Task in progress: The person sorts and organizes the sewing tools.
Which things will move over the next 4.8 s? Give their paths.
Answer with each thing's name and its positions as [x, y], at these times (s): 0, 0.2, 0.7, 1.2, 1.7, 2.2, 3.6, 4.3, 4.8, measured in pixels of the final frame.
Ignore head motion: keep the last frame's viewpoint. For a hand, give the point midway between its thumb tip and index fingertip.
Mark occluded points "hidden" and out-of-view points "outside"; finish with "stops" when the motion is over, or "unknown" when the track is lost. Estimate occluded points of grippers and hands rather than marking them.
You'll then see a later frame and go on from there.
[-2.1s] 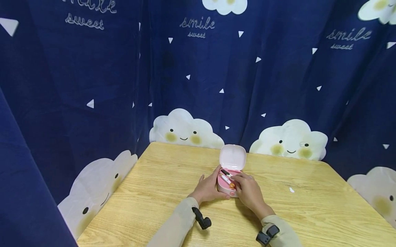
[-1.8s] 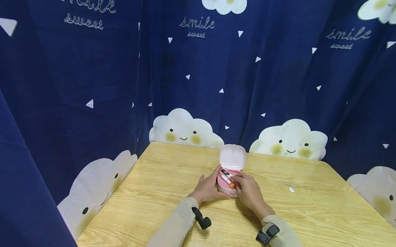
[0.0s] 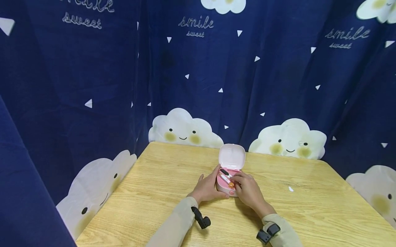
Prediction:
right hand: [235, 181] [235, 180] [235, 178] [243, 174] [264, 168] [281, 173] [292, 186] stops

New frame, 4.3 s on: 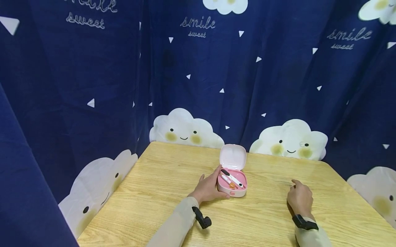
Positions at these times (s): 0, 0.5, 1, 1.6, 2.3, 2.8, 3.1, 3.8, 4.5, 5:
right hand: [295, 184] [294, 184] [292, 183] [287, 176] [273, 171] [259, 171] [251, 172] [242, 173] [237, 172] [236, 172]

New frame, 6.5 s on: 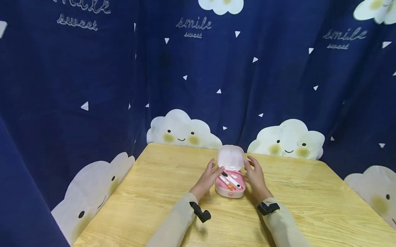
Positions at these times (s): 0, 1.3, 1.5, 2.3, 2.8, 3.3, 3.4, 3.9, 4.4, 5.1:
left hand: [220, 161] [223, 147] [223, 148] [223, 148] [224, 148] [224, 150] [224, 150] [223, 151] [224, 152] [225, 154]

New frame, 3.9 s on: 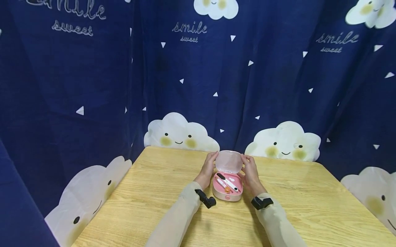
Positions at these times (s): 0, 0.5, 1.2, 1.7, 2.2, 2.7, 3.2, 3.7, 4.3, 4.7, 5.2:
left hand: [220, 153] [221, 154] [221, 156] [223, 158] [223, 160] [223, 162] [222, 165] [222, 168] [221, 174] [221, 177] [221, 179]
right hand: [243, 155] [243, 155] [241, 158] [241, 160] [241, 161] [241, 164] [242, 167] [241, 171] [240, 177] [239, 181] [238, 182]

